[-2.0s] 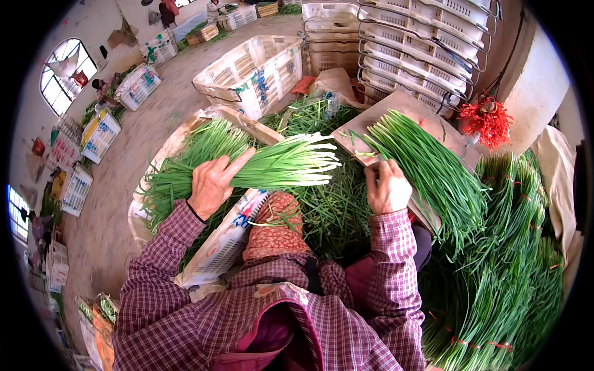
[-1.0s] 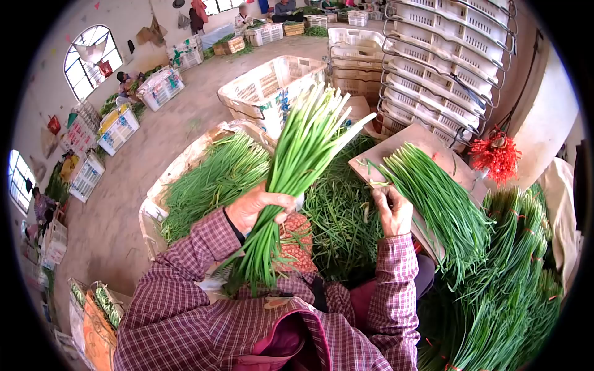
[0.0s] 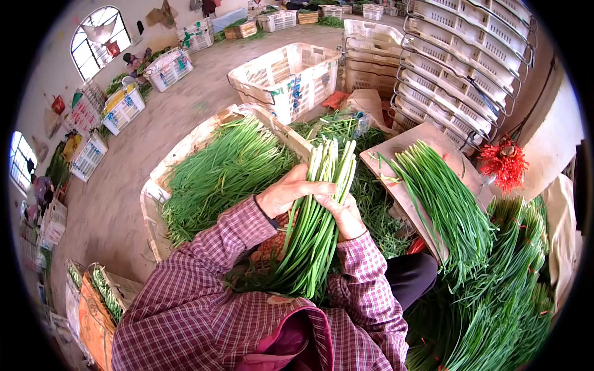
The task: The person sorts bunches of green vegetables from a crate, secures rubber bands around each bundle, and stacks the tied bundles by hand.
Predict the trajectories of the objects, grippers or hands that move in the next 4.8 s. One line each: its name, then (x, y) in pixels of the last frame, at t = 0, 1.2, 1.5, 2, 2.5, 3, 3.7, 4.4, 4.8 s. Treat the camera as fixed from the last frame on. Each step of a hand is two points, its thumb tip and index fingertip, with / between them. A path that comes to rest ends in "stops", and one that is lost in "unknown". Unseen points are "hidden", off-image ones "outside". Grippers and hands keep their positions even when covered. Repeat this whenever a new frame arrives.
handful of green chives: (314, 218) (305, 215) (303, 217) (298, 216) stops
left hand: (330, 186)/(335, 168) (320, 159)/(334, 153) (326, 179)/(334, 155) (314, 180)/(330, 160) (306, 170)/(320, 160) (308, 168)/(317, 166) (307, 169)/(312, 167) (305, 170)/(313, 166) (309, 171)/(317, 166)
right hand: (318, 195)/(317, 183) (326, 179)/(334, 179) (334, 177)/(331, 180) (394, 145)/(384, 147) (369, 178)/(374, 174) (325, 180)/(327, 176) (392, 189)/(391, 192) (335, 205)/(339, 205) (317, 214)/(313, 203)

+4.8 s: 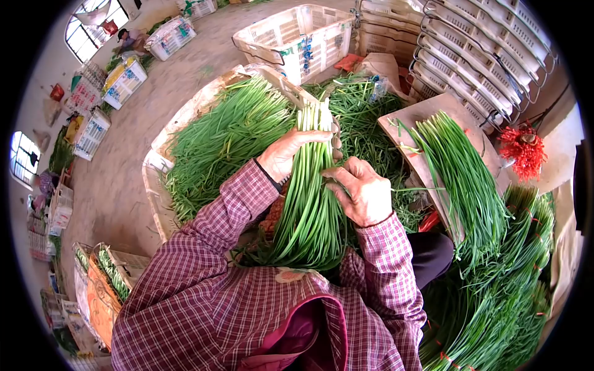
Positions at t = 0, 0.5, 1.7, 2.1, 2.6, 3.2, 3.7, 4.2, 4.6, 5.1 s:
handful of green chives: (309, 188) (305, 189) (252, 183) (291, 179) (305, 198) (311, 127) (265, 59) (288, 25) (360, 113) (314, 159)
left hand: (327, 136)/(336, 130) (315, 133)/(320, 132) (246, 133)/(252, 124) (307, 141)/(323, 124) (325, 157)/(342, 143) (327, 36)/(338, 39) outside outside (444, 224)/(439, 212) (356, 244)/(364, 237)
right hand: (335, 186)/(331, 174) (368, 187)/(366, 187) (329, 193)/(337, 190) (366, 122)/(371, 103) (345, 110)/(345, 97) (323, 95)/(356, 39) (398, 175)/(400, 165) (358, 125)/(432, 64) (345, 146)/(375, 98) (292, 188)/(327, 139)

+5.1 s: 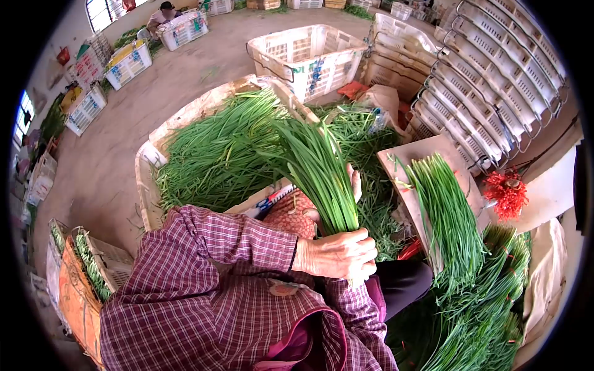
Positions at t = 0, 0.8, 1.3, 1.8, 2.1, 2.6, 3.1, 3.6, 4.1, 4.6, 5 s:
handful of green chives: (327, 185) (287, 208) (287, 210) (289, 208) (287, 206) (287, 207) (282, 204) (282, 207) (281, 207) (281, 206) (286, 203)
wilted chive leaf: hidden hidden hidden hidden hidden hidden hidden hidden hidden (307, 197) (350, 191)
left hand: (354, 267)/(363, 261) (316, 269)/(322, 266) (314, 271)/(320, 266) (317, 265)/(322, 264) (321, 268)/(323, 262) (315, 267)/(319, 264) (317, 271)/(326, 258) (311, 270)/(316, 267) (314, 269)/(321, 265) (313, 269)/(320, 265) (318, 264)/(320, 261)
right hand: (302, 210)/(341, 169) (316, 229)/(318, 225) (308, 237)/(315, 234) (327, 233)/(326, 234) (353, 235)/(350, 234) (375, 232)/(377, 227) (292, 232)/(290, 228) (300, 216)/(302, 214) (296, 213)/(301, 214) (304, 209)/(308, 209) (340, 216)/(342, 218)

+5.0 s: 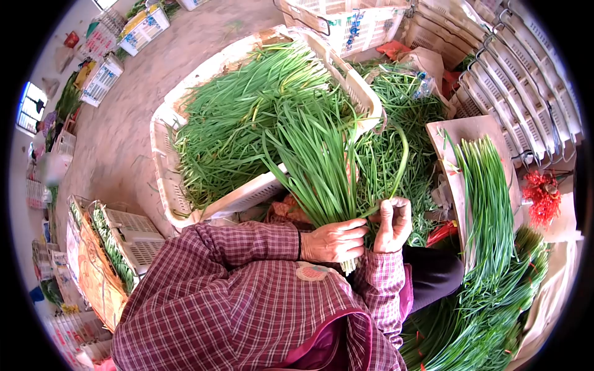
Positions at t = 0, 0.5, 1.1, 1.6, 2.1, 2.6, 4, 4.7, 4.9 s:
handful of green chives: (322, 176) (326, 179) (339, 178) (345, 171) (343, 161) (329, 64) (506, 185) hidden hidden
large bundle of green chives: (486, 199) (486, 199) (486, 199) (486, 199) (486, 199) (486, 199) (486, 199) (482, 185) (481, 183)
wilted chive leaf: (400, 172) (434, 188) (454, 201) (456, 216) (473, 226) (461, 199) hidden hidden hidden
left hand: (352, 252)/(355, 248) (362, 248)/(364, 245) (368, 243)/(377, 238) (376, 239)/(384, 231) (373, 194)/(372, 189) outside (529, 179)/(531, 173) (497, 139)/(490, 139) (502, 143)/(500, 133)
right hand: (386, 202)/(387, 203) (414, 208)/(414, 209) (434, 211)/(435, 213) (468, 214)/(467, 215) (511, 244)/(509, 241) (449, 218)/(457, 209) (505, 198)/(518, 179) (486, 191)/(511, 175) (485, 190)/(508, 176)

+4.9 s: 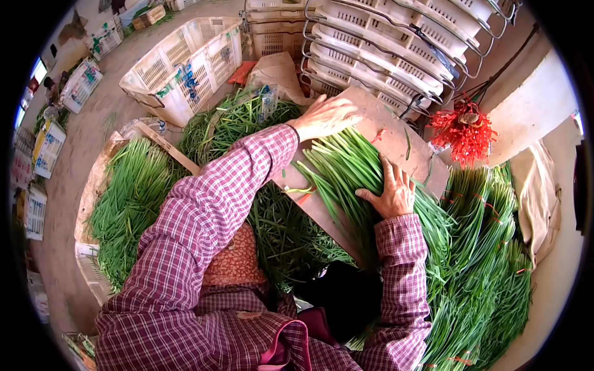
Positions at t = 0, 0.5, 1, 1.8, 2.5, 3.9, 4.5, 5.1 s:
large bundle of green chives: (362, 176) (368, 183) (385, 195) (387, 195) (389, 197) (390, 191) (394, 198) (395, 204)
red rubber band: (303, 198) (303, 198) (303, 198) hidden hidden (362, 177) (351, 180) (355, 188)
left hand: (356, 124)/(354, 110) (318, 187)/(372, 153) (331, 177)/(379, 153) (333, 188)/(381, 151) (333, 179)/(380, 150) (345, 179)/(372, 147) (376, 142)/(370, 128) (387, 164)/(383, 160)
right hand: (357, 193)/(385, 156) (358, 191)/(384, 156) (318, 202)/(320, 181) (307, 204)/(310, 197) (305, 203)/(301, 196) (374, 162)/(376, 160) (375, 168)/(377, 167) (373, 180)/(378, 178)

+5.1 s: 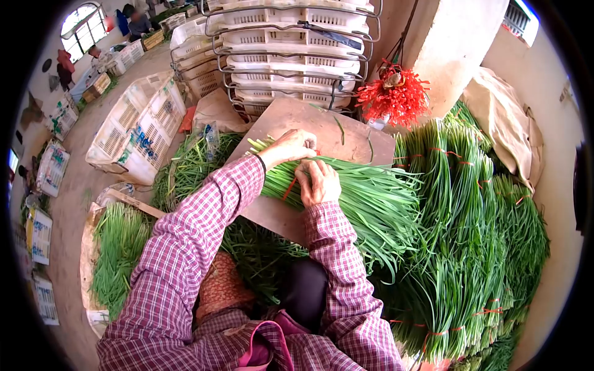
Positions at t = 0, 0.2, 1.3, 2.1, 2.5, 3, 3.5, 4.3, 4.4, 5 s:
large bundle of green chives: (336, 187) (332, 209) (345, 248) (342, 246) (343, 245) (344, 228) (349, 220) (338, 202) stops
red rubber band: (291, 186) (297, 210) (321, 246) (319, 241) (322, 242) (324, 223) (319, 203) (332, 176) (333, 176) hidden
left hand: (314, 155)/(309, 152) (313, 175)/(309, 173) (317, 229)/(318, 224) (315, 250)/(321, 229) (309, 247)/(323, 227) (312, 251)/(313, 193) (304, 229)/(299, 207) (325, 179)/(321, 182) (326, 182)/(322, 185) (323, 186)/(321, 178)
right hand: (298, 173)/(302, 169) (304, 194)/(308, 191) (328, 230)/(341, 221) (319, 241)/(337, 231) (326, 239)/(330, 237) (335, 202)/(339, 204) (335, 175)/(336, 178) (345, 152)/(345, 157) (346, 152)/(346, 157) (327, 168)/(335, 167)

